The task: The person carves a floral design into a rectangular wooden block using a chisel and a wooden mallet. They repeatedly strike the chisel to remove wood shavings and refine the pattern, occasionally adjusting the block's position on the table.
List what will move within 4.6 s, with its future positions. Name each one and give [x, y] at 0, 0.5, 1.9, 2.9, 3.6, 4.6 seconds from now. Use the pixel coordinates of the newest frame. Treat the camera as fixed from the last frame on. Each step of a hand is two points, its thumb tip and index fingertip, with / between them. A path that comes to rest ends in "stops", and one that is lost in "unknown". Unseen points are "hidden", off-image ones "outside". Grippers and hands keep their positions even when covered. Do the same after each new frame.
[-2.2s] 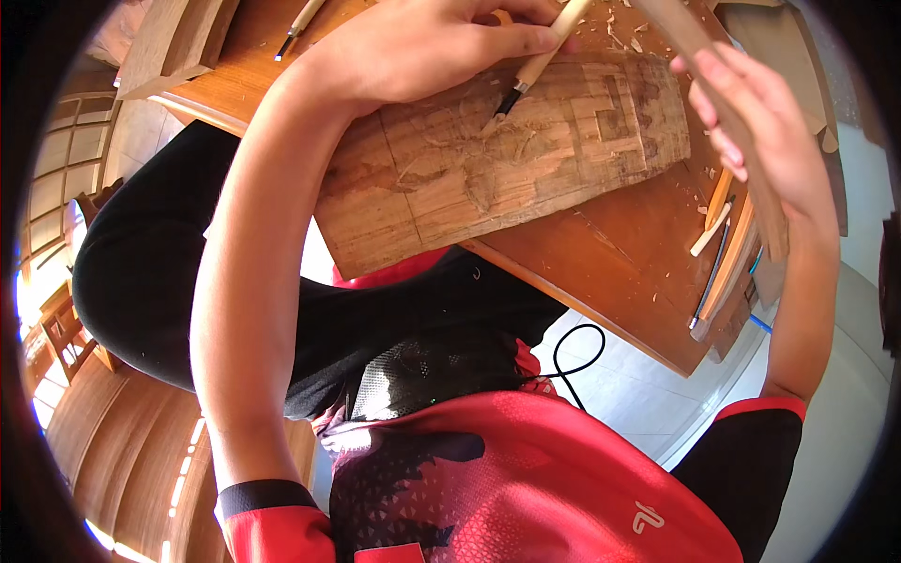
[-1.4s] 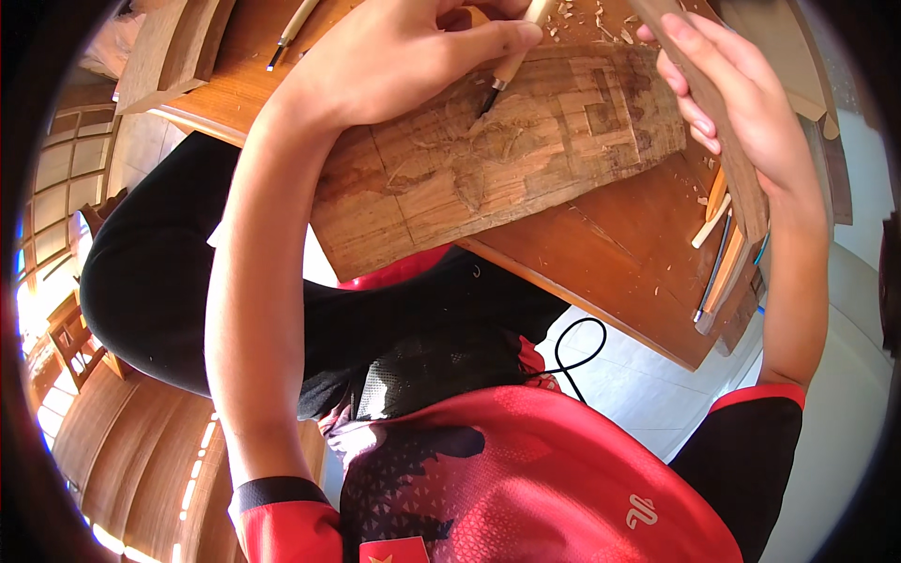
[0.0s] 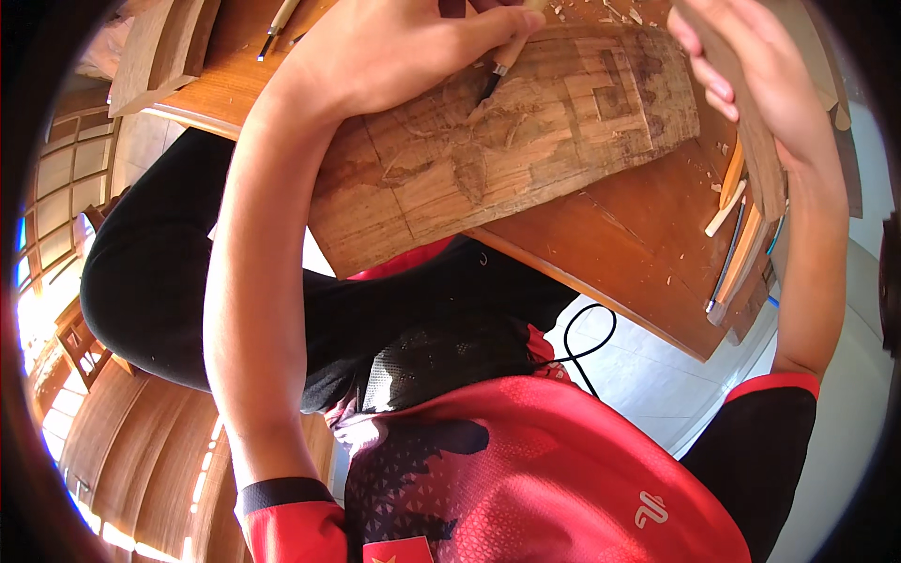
chisel with pale wooden handle: [512, 49] [517, 52] [400, 28] outside [556, 24] [607, 63]
dark wooden mallet stick: [742, 93] [734, 100] [693, 108] [671, 74] [676, 97] [706, 112]
left hand: [539, 26]/[513, 40] [548, 29]/[514, 51] [511, 32]/[479, 64] [617, 14]/outside [546, 45]/[572, 25] [576, 80]/[636, 88]
right hand: outside/[662, 19] outside/[666, 22] [662, 31]/[620, 52] [678, 34]/[624, 51] [680, 37]/[625, 55] [712, 55]/[655, 18]

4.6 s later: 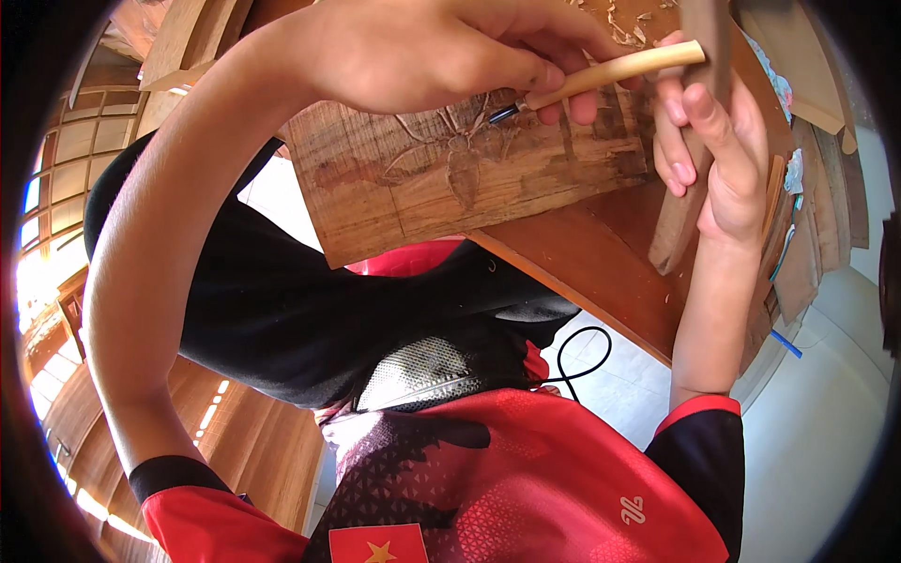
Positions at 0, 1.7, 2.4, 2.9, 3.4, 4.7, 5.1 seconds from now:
chisel with pale wooden handle: [598, 76] [594, 91] [599, 106] [598, 100] [594, 99] [591, 109] [585, 112]
dark wooden mallet stick: [700, 127] [720, 195] [734, 224] [718, 218] hidden [723, 211] [708, 212]
left hand: [566, 90]/[627, 101] [552, 85]/[628, 76] [544, 88]/[623, 100] [559, 96]/[624, 86] [562, 106]/[632, 81] [555, 109]/[629, 98] [546, 107]/[618, 100]
right hand: [703, 69]/[654, 38] [730, 234]/[678, 209] [743, 256]/[693, 224] [723, 253]/[673, 222] unknown

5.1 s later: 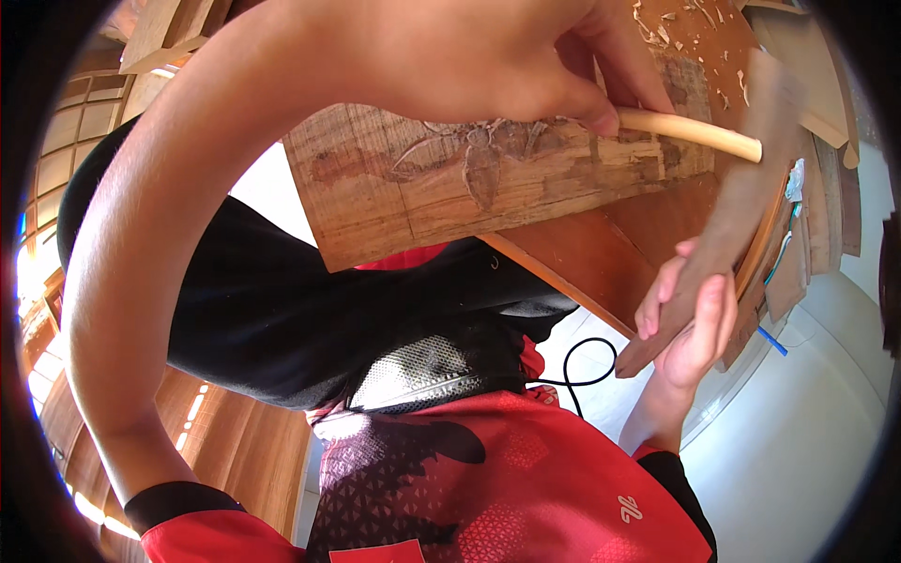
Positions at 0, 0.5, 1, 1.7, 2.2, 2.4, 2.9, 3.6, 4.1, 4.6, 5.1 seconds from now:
chisel with pale wooden handle: [650, 121] [649, 116] [636, 109] [621, 114] [618, 92] [620, 88] [617, 90] [583, 61] [583, 51] [596, 67] [586, 64]
dark wooden mallet stick: [732, 228] [754, 223] [747, 224] [746, 184] [718, 142] [716, 129] [735, 174] [735, 206] [719, 186] [753, 166] [732, 152]
wooden block with floral carving: [497, 158] [497, 158] [497, 158] [497, 158] [497, 158] [491, 125] [487, 148] stops
left hand: [610, 108]/[683, 112] [607, 101]/[679, 105] [604, 107]/[664, 100] [608, 112]/[645, 96] [579, 77]/[598, 78] [582, 90]/[588, 69] [582, 87]/[590, 76] [559, 10]/[585, 59] [563, 8]/[599, 56] [569, 52]/[584, 63] [589, 58]/[579, 65]
right hand: [737, 276]/[687, 242] [753, 280]/[704, 238] [754, 268]/[700, 228] [747, 236]/[693, 205] [743, 170]/[682, 153] [744, 132]/[682, 109] [748, 207]/[693, 189] [733, 237]/[683, 223] [742, 220]/[693, 203] [758, 185]/[700, 167] [768, 145]/[700, 133]

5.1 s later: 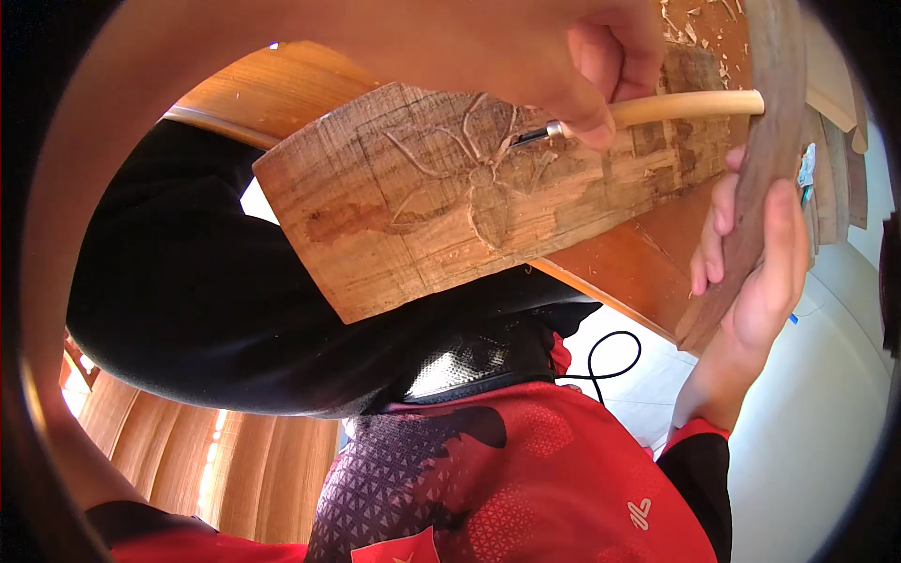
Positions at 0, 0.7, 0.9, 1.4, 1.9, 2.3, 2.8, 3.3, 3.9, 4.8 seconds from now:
chisel with pale wooden handle: [641, 110] [653, 96] [652, 99] [698, 115] [684, 90] [685, 64] [690, 66] [729, 75] [657, 40] [660, 45]
dark wooden mallet stick: [763, 176] [782, 154] [784, 147] [806, 163] [786, 144] [786, 128] [797, 128] [811, 60] [755, 53] [759, 56]
left hand: [650, 112]/[628, 103] [611, 122]/[615, 90] [565, 120]/[591, 87] [470, 143]/[519, 119] [481, 137]/[491, 121] [486, 140]/[505, 110] [473, 163]/[480, 129] [472, 155]/[458, 138] [442, 149]/[444, 127] [439, 169]/[444, 151]
right hand: [800, 177]/[730, 149] [749, 51]/[741, 45] [744, 58]/[742, 51] [799, 118]/[783, 110] [783, 79]/[759, 67] [788, 65]/[764, 47] [791, 57]/[772, 43] [793, 60]/[771, 66] [729, 27]/[719, 48] [728, 28]/[725, 56]

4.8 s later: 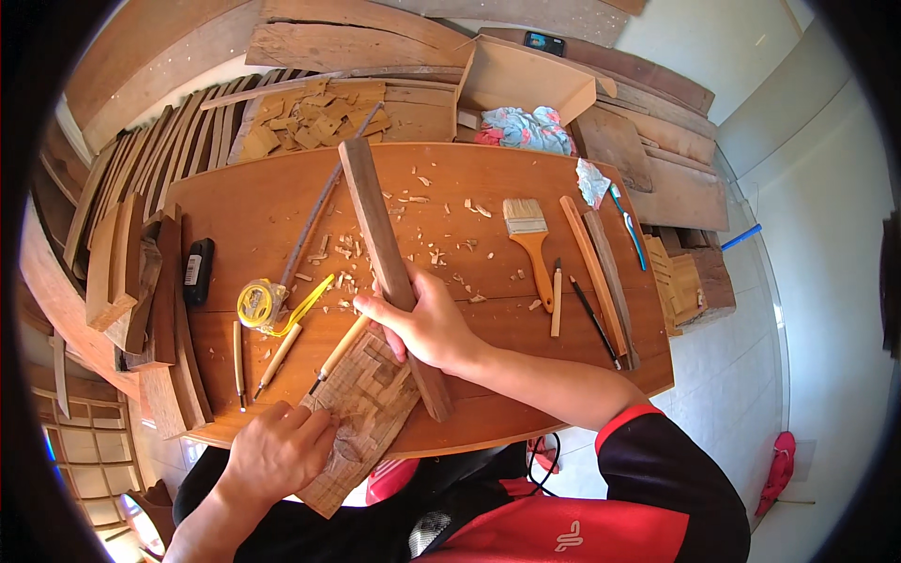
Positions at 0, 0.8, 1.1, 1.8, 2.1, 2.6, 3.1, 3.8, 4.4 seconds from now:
chisel with pale wooden handle: [342, 348] [343, 348] [346, 344] [364, 311] [364, 310] [365, 308] [365, 308] [375, 301] [371, 316]
dark wooden mallet stick: [390, 274] [393, 276] [392, 268] [412, 289] [416, 300] [422, 308] [423, 309] [437, 309] [426, 317]
left hand: [323, 441]/[321, 434] [333, 437]/[327, 434] [332, 444]/[332, 433] [314, 417]/[325, 409] [330, 437]/[325, 426] [340, 430]/[338, 417] [341, 434]/[348, 417] [336, 413]/[334, 401] [323, 419]/[325, 408]
right hand: [356, 301]/[381, 298] [360, 300]/[382, 296] [358, 298]/[375, 304] [381, 263]/[396, 286] [380, 266]/[394, 288] [387, 258]/[399, 290] [388, 261]/[397, 288] [410, 247]/[410, 276] [392, 262]/[393, 281]

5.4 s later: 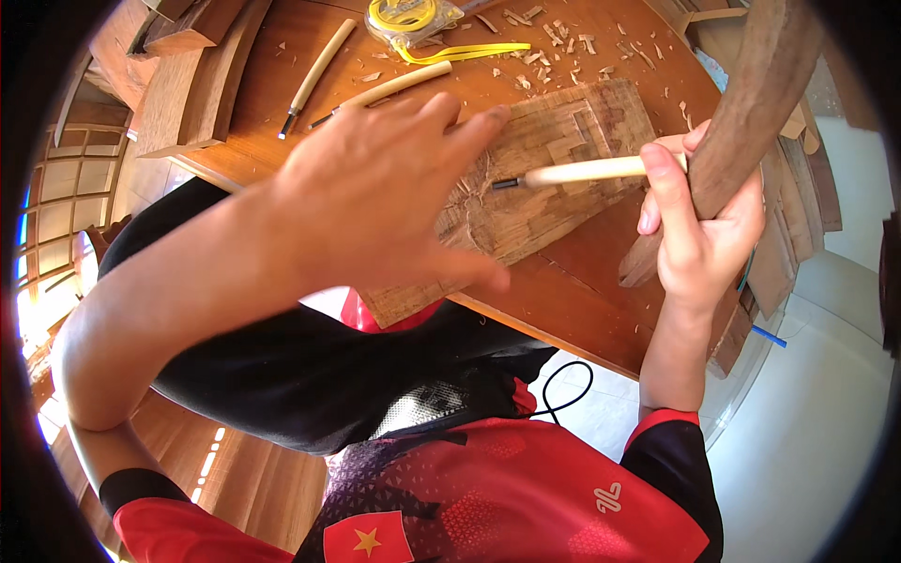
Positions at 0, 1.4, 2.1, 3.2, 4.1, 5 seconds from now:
chisel with pale wooden handle: [591, 170] [581, 192] [584, 220] [591, 217] [574, 187] [579, 193]
dark wooden mallet stick: [729, 148] [729, 254] [702, 290] [713, 318] [684, 266] [700, 276]
left hand: [477, 258]/[493, 112] [508, 199]/[532, 177] [538, 203]/[529, 184] [516, 206]/[539, 188] [523, 199]/[554, 181] [509, 204]/[523, 183]
right hand: [648, 146]/[686, 135] [708, 306]/[667, 270] [671, 341]/[628, 303] [682, 361]/[652, 312] [663, 320]/[625, 296] [664, 339]/[627, 301]

